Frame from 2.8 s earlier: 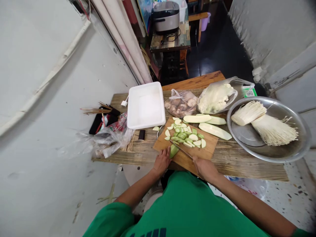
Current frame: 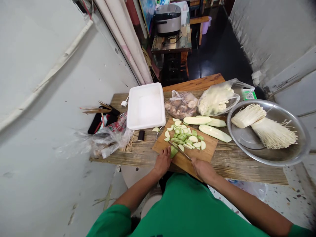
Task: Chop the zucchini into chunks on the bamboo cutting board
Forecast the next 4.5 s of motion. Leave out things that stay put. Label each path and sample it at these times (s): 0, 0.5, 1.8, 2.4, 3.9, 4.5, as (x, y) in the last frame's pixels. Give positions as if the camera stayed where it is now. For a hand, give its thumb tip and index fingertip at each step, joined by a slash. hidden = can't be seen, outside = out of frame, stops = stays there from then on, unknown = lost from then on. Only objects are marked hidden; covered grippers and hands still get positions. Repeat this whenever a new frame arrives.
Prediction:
right hand: (194, 166)/(191, 159) (193, 165)/(190, 159) (193, 164)/(191, 160) (192, 162)/(190, 159) stops

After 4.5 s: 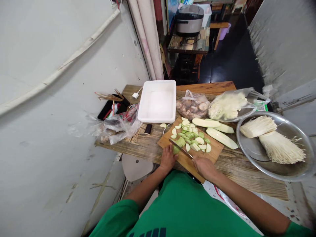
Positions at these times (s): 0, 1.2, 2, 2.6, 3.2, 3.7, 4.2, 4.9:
steel cleaver: (183, 150) (181, 152) (180, 154) (178, 150) (193, 155) (193, 158) stops
short green zucchini half: (176, 149) (174, 151) (172, 153) (173, 153) (183, 153) (183, 153) (182, 154) (179, 152)
left hand: (176, 155)/(172, 144) (174, 156)/(172, 148) (173, 157)/(170, 149) (174, 156)/(170, 148) (183, 158)/(182, 151) (182, 158)/(182, 153) (181, 159)/(182, 152) (179, 159)/(183, 156)
right hand: (194, 161)/(193, 160) (192, 163)/(190, 161) (191, 164)/(190, 161) (190, 156)/(189, 155) (204, 168)/(204, 169) (204, 169)/(204, 172) (204, 170)/(202, 169) (206, 173)/(205, 172)

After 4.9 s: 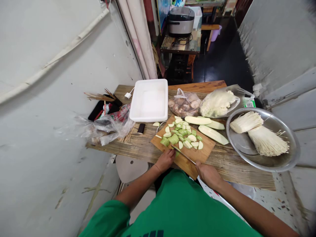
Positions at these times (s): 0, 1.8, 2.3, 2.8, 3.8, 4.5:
steel cleaver: (185, 155) (183, 157) (185, 153) (184, 156) (183, 158) (199, 142)
left hand: (173, 157)/(176, 153) (171, 157)/(173, 156) (173, 155)/(174, 155) (172, 157)/(174, 157) (171, 158)/(173, 159) (177, 148)/(176, 150)
right hand: (198, 168)/(197, 168) (195, 167)/(195, 168) (196, 160)/(196, 161) (194, 165)/(195, 167) (194, 167)/(194, 167) (210, 155)/(212, 154)

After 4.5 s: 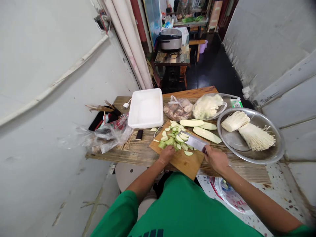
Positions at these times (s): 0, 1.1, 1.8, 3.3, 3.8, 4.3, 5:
steel cleaver: (194, 142) (215, 155) (221, 179) hidden (198, 145) (198, 153) (199, 157)
long green zucchini half: (207, 135) (207, 135) (206, 135) (164, 167) (178, 161) (182, 161) (186, 158)
left hand: (174, 150)/(174, 153) (187, 137)/(189, 133) (206, 140)/(210, 135) (170, 165)/(172, 161) (185, 156)/(185, 157) (185, 155)/(183, 147) (186, 159)/(192, 157)
right hand: (204, 153)/(206, 152) (226, 172)/(226, 167) (235, 203)/(230, 196) unknown

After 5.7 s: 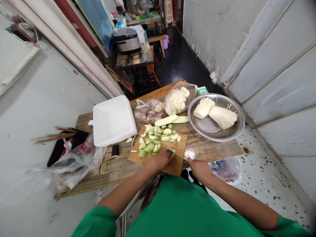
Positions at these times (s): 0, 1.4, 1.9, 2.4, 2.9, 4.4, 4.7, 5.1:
right hand: (193, 166)/(189, 163) (193, 168)/(190, 166) (189, 167)/(189, 166) (191, 171)/(188, 169) (190, 172)/(187, 168) (190, 162)/(191, 162) (191, 161)/(191, 161) (190, 158)/(192, 158)

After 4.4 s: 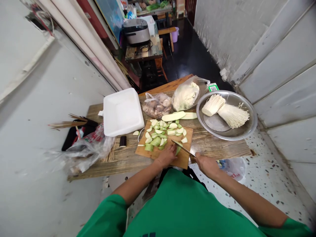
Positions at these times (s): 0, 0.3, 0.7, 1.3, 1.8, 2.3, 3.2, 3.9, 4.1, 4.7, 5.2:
steel cleaver: (185, 149) (185, 149) (185, 147) (183, 150) (183, 147) (182, 152) (183, 148) (181, 140) (181, 143) (182, 150) (182, 143)
right hand: (196, 158)/(196, 159) (196, 158)/(197, 158) (195, 154)/(197, 155) (195, 159)/(194, 158) (194, 153)/(195, 153) (193, 160)/(193, 160) (195, 154)/(197, 154) (193, 145)/(195, 144) (193, 150)/(196, 150) (193, 156)/(195, 155) (193, 150)/(196, 150)

